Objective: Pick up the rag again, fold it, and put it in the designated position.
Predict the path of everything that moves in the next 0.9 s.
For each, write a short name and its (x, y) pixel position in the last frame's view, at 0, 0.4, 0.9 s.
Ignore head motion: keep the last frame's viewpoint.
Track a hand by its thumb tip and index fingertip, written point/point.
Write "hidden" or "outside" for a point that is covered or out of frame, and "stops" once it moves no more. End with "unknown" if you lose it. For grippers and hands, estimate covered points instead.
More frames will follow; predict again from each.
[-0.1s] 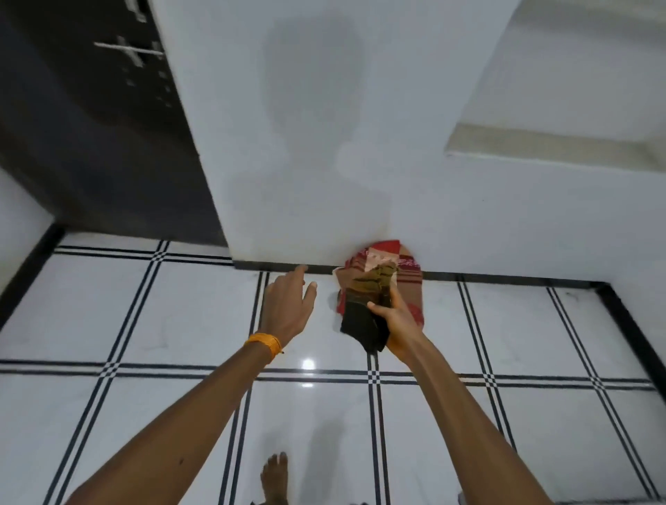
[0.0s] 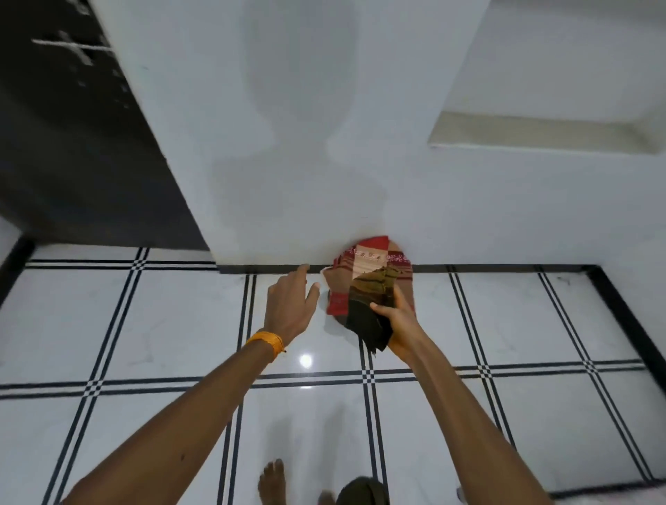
dark olive and black rag: (369, 309) (396, 274) (375, 274)
left hand: (316, 282)/(306, 267) (360, 245)/(350, 237) (353, 254)/(348, 250)
right hand: (369, 308)/(373, 281) (395, 274)/(398, 261) (375, 270)/(376, 264)

